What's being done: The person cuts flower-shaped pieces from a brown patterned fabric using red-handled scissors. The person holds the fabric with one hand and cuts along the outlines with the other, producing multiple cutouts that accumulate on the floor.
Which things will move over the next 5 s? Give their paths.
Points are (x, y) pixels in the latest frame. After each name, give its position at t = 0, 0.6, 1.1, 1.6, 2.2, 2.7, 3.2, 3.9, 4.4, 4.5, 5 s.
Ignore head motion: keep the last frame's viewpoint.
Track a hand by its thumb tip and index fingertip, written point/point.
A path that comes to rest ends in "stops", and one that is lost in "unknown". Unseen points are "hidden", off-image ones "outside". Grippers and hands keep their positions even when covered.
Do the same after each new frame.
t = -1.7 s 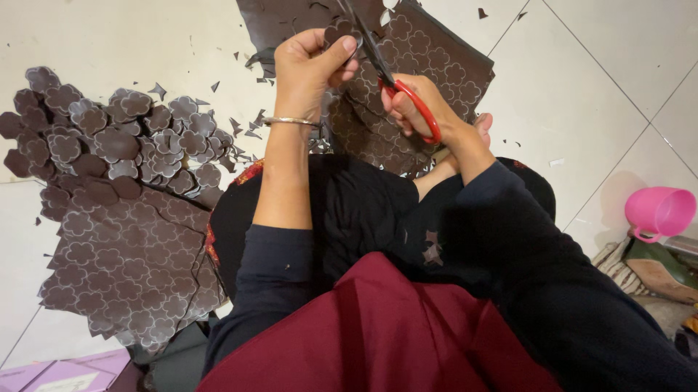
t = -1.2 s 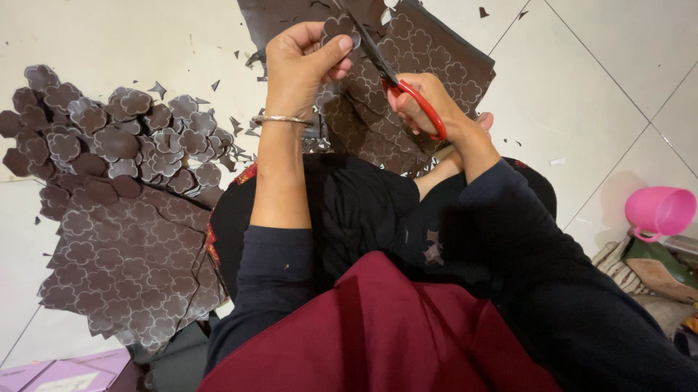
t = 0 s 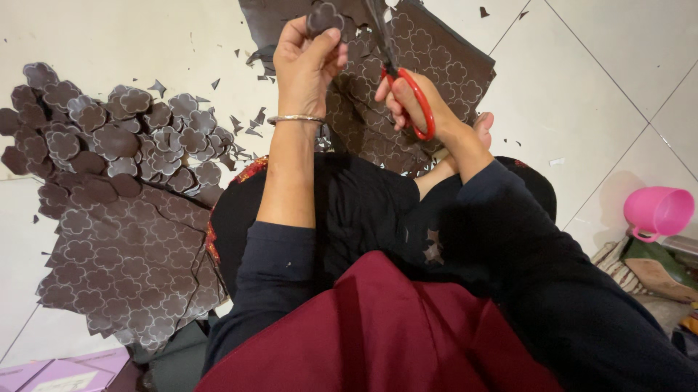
red-handled scissors: (393, 70) (386, 81) (385, 81) (386, 81) (386, 83) (392, 86) (396, 83) (387, 78) (382, 85) stops
brown flower-shaped fabric cutout: (325, 20) (338, 28) (338, 29) (338, 27) (338, 28) (330, 35) (327, 33) (325, 26) (331, 30) (331, 30) (337, 32)
left hand: (332, 31)/(322, 20) (345, 32)/(333, 26) (349, 33)/(335, 22) (347, 31)/(336, 17) (347, 33)/(338, 20) (341, 42)/(332, 24) (335, 42)/(327, 27) (326, 38)/(315, 25) (338, 37)/(327, 24) (338, 37)/(327, 27) (345, 37)/(333, 28)
right hand: (402, 80)/(384, 99) (390, 99)/(378, 106) (395, 100)/(382, 111) (399, 96)/(392, 112) (399, 96)/(392, 116) (412, 96)/(409, 118) (410, 93)/(413, 117) (392, 89)/(378, 106) (383, 101)/(373, 110) (385, 100)/(372, 110) (393, 96)/(378, 112)

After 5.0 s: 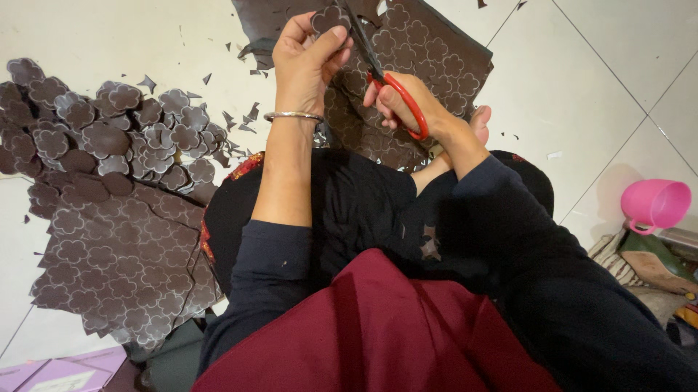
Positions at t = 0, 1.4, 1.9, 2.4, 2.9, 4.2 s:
red-handled scissors: (378, 75) (391, 64) (425, 46) (432, 40) (425, 42) (389, 79)
brown flower-patterned fabric sheet: (358, 103) (358, 103) (358, 103) (358, 103) (372, 94) (300, 9)
left hand: (338, 28)/(326, 19) (324, 35)/(314, 19) (173, 124)/(137, 105) (377, 96)/(361, 58) (370, 87)/(375, 72) (298, 10)/outside
right hand: (387, 88)/(373, 105) (403, 73)/(400, 102) (431, 49)/(418, 88) (435, 46)/(422, 85) (424, 49)/(417, 88) (388, 96)/(389, 111)

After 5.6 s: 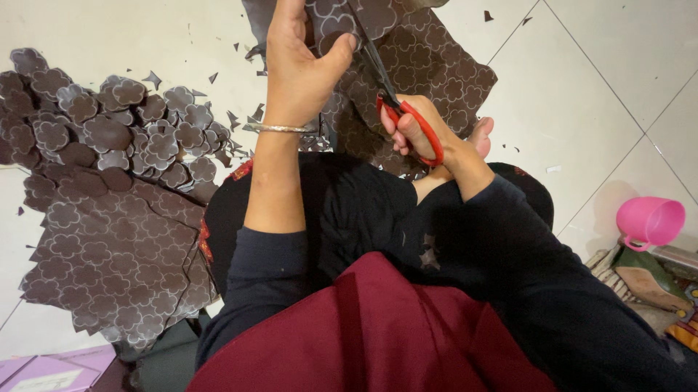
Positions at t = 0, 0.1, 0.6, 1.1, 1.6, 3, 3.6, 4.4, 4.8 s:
red-handled scissors: (390, 100) (390, 101) (389, 99) (391, 98) (389, 93) (406, 97) (414, 111) (408, 95) (410, 101)
brown flower-patterned fabric sheet: (354, 15) (355, 17) (355, 17) (355, 15) (349, 14) (379, 46) (382, 65) (365, 35) (353, 35)
left hand: (352, 38)/outside (351, 39)/outside (350, 38)/outside (352, 35)/outside (355, 31)/outside (343, 58)/(331, 1) (340, 82)/(337, 11) (347, 22)/outside (325, 22)/outside
right hand: (410, 120)/(399, 131) (412, 120)/(400, 132) (407, 122)/(402, 130) (405, 120)/(399, 128) (399, 117)/(398, 128) (404, 120)/(409, 119) (418, 137)/(419, 132) (403, 115)/(414, 122) (411, 124)/(424, 133)

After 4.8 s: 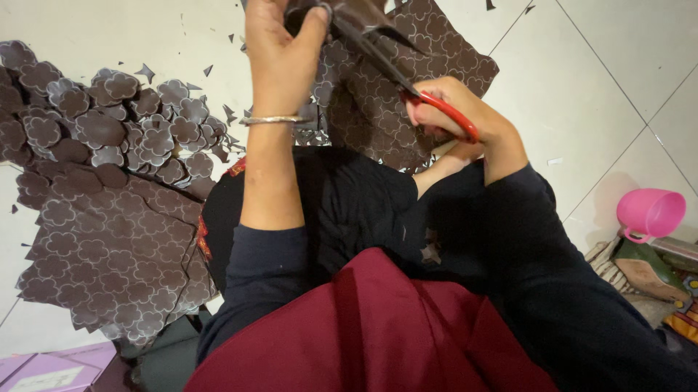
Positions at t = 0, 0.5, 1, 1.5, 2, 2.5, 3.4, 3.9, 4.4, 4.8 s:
red-handled scissors: (410, 91) (410, 95) (396, 93) (385, 92) (389, 86) (398, 77) (408, 76) (416, 77) (414, 82) (411, 80)
brown flower-patterned fabric sheet: (351, 22) (337, 46) (335, 47) (341, 49) (344, 47) (363, 38) (386, 35) (380, 29) (370, 40) (361, 50)
left hand: (323, 9)/outside (332, 23)/outside (319, 11)/outside (323, 2)/outside outside/(324, 4) outside (362, 4)/outside (371, 10)/outside (375, 6)/outside (365, 12)/outside
right hand: (412, 115)/(425, 125) (440, 100)/(428, 137) (423, 103)/(405, 133) (406, 101)/(382, 130) (414, 87)/(387, 133) (428, 89)/(389, 120) (442, 96)/(405, 118) (448, 102)/(422, 116) (433, 106)/(414, 116) (443, 104)/(410, 120)

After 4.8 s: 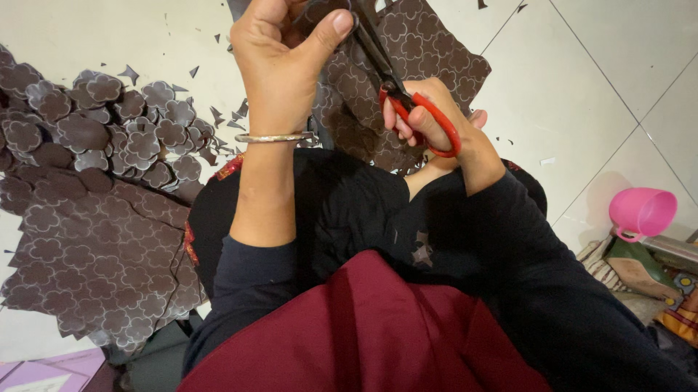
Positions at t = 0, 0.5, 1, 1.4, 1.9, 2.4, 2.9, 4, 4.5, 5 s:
red-handled scissors: (394, 87) (396, 86) (398, 93) (390, 96) (386, 92) (389, 89) (391, 88) (412, 59) (392, 74) (394, 71)
brown flower-patterned fabric sheet: (340, 57) (340, 58) (342, 67) (349, 76) (340, 79) (324, 77) (320, 76) (246, 103) stops
brown flower-shaped fabric cutout: hidden hidden hidden hidden hidden hidden hidden (341, 11) (353, 19) (355, 17)
left hand: (344, 18)/outside (345, 21)/outside (350, 35)/(340, 4) (357, 44)/(348, 5) (352, 42)/(344, 2) (342, 35)/outside (330, 21)/outside (351, 25)/(345, 3) (363, 27)/(349, 12) (367, 24)/outside
right hand: (425, 113)/(396, 126) (430, 118)/(413, 124) (437, 122)/(399, 127) (420, 124)/(393, 129) (420, 122)/(400, 129) (415, 114)/(404, 128) (416, 109)/(405, 128) (446, 87)/(391, 102) (419, 103)/(377, 106) (425, 100)/(381, 103)

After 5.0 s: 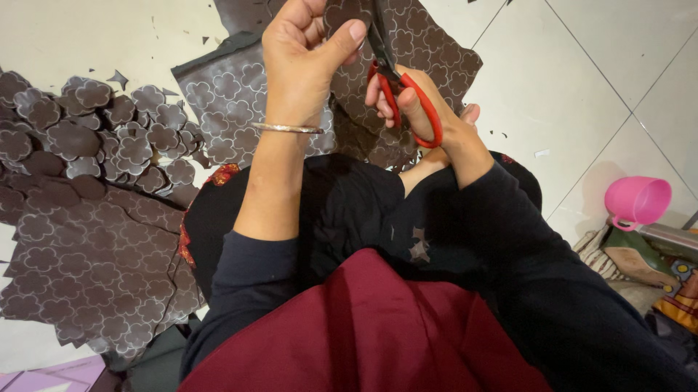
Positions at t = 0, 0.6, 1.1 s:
right hand: (418, 98)/(375, 102) (423, 93)/(393, 106) (417, 91)/(403, 106)

